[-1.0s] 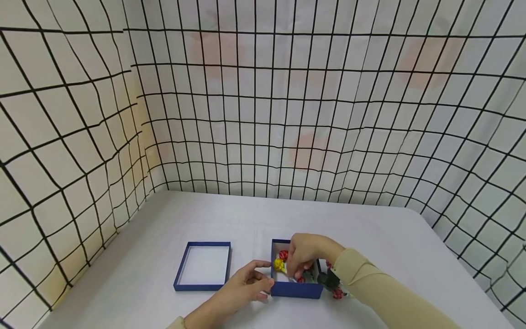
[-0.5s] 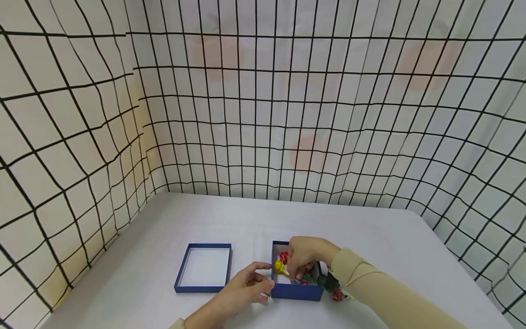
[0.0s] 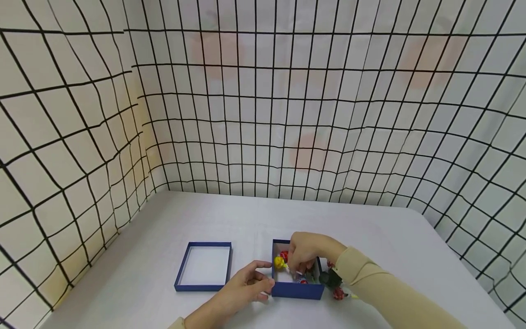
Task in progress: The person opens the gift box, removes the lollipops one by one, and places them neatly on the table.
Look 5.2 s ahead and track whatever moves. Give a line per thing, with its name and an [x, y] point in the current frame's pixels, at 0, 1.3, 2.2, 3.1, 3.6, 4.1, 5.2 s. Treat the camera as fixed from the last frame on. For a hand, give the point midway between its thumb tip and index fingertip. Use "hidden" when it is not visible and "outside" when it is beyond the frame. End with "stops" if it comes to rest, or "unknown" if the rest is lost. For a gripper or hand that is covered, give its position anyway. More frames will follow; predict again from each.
yellow lollipop: [280, 263] [317, 247] [358, 253] [363, 255] stops
right hand: [295, 270] [333, 249] [371, 252] [376, 255] [374, 255] [374, 256] [377, 251]

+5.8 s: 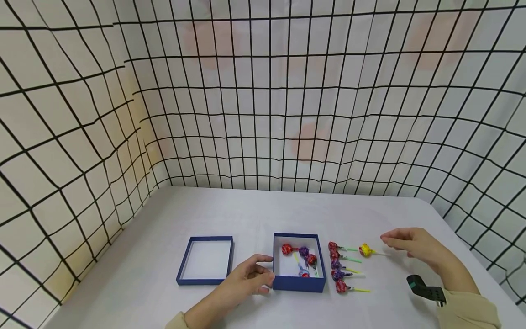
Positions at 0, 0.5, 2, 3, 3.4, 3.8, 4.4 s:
right hand: [384, 236] [378, 232] [312, 244] [298, 256] [291, 255] [296, 250] [295, 257]

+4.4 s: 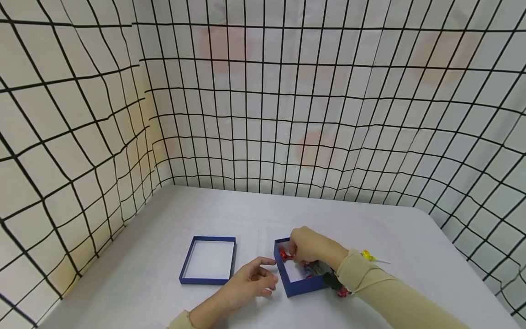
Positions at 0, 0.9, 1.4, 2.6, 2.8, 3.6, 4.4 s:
bright red lollipop: [285, 257] [286, 256] [287, 259] [285, 254] [285, 254] [287, 248] [324, 243]
left hand: [280, 270] [287, 259] stops
right hand: [298, 260] [301, 260] [299, 258] [299, 254] [300, 256] [304, 251] [339, 247]

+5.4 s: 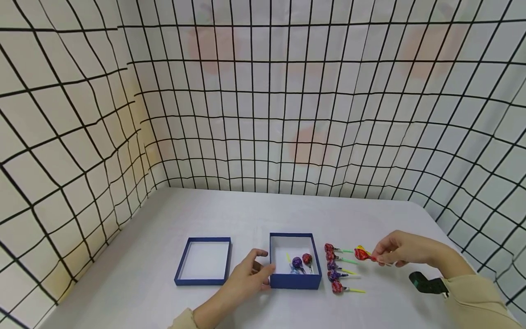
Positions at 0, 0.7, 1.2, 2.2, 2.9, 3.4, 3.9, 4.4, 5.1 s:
right hand: [379, 258] [383, 264] [378, 260] [379, 256] [352, 238] [310, 239] [295, 258] [295, 268] [292, 272]

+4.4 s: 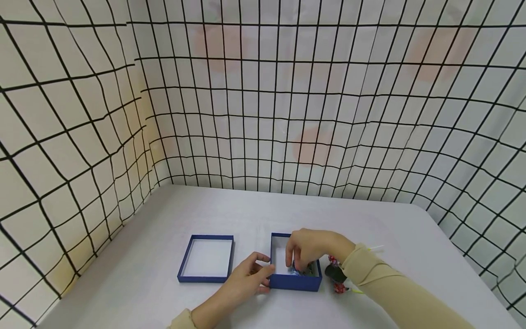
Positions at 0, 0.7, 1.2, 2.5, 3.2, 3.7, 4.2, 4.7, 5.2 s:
light blue and red lollipop: [293, 271] [286, 268] [282, 266] [281, 266] [279, 268] [278, 267] [278, 267] [278, 264] [287, 253]
right hand: [299, 267] [295, 271] [291, 263] [292, 261] [290, 262] [291, 262] [289, 261] [292, 258] [299, 249]

